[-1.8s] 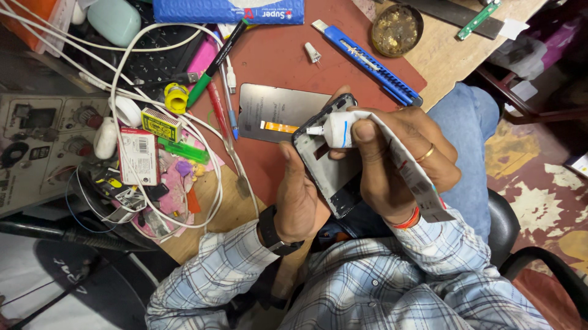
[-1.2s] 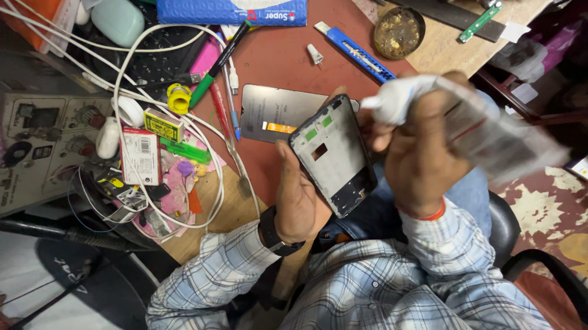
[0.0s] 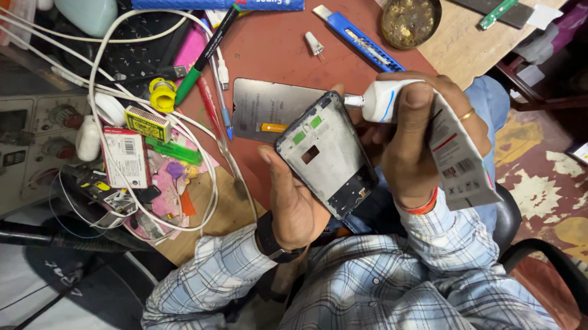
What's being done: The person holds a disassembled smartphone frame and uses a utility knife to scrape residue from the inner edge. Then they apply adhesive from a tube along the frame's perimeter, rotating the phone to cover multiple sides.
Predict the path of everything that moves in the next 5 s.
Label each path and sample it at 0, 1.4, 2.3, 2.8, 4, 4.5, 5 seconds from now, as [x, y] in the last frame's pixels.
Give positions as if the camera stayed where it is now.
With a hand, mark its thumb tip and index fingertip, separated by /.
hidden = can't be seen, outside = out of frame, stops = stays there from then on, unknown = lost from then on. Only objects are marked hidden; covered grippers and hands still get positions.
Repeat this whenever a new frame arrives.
white adhesive tube: [434, 124] [423, 125] [413, 129] [410, 132] [402, 141] [394, 154] [389, 153]
left hand: [258, 149]/[327, 103] [261, 152]/[324, 112] [262, 152]/[328, 110] [263, 155]/[330, 112] [266, 150]/[336, 108] [271, 150]/[339, 113] [273, 149]/[341, 114]
right hand: [418, 91]/[392, 90] [407, 83]/[389, 80] [399, 87]/[381, 92] [396, 90]/[380, 92] [383, 106]/[371, 100] [372, 122]/[363, 113] [364, 125]/[358, 112]

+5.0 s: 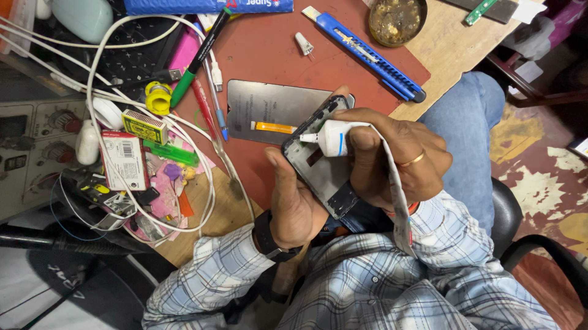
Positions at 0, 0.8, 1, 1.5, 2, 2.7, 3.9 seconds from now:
white adhesive tube: [379, 149] [384, 144] [384, 147] [384, 143] [387, 139] [385, 142] [388, 156]
right hand: [354, 122]/[348, 111] [365, 115]/[362, 105] [364, 120]/[361, 110] [365, 113]/[362, 104] [368, 109]/[364, 100] [365, 113]/[364, 103] [364, 120]/[356, 111]

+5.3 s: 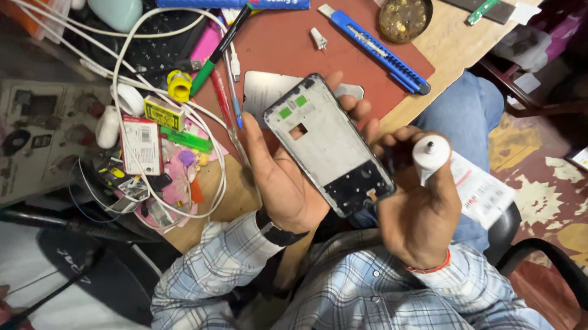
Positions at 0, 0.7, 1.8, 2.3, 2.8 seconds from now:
black and silver smartphone frame: [328, 145] [365, 118] [361, 125] stops
white adhesive tube: [458, 177] outside [404, 159] [377, 169] [378, 176]
left hand: [238, 116]/[330, 88] [262, 104]/[358, 74] [317, 136]/[355, 135] [325, 135]/[358, 139] [325, 132]/[356, 135]
right hand: [445, 157]/[418, 145] outside/[461, 2] [366, 151]/[367, 131] [340, 162]/[333, 141] [339, 173]/[333, 150]

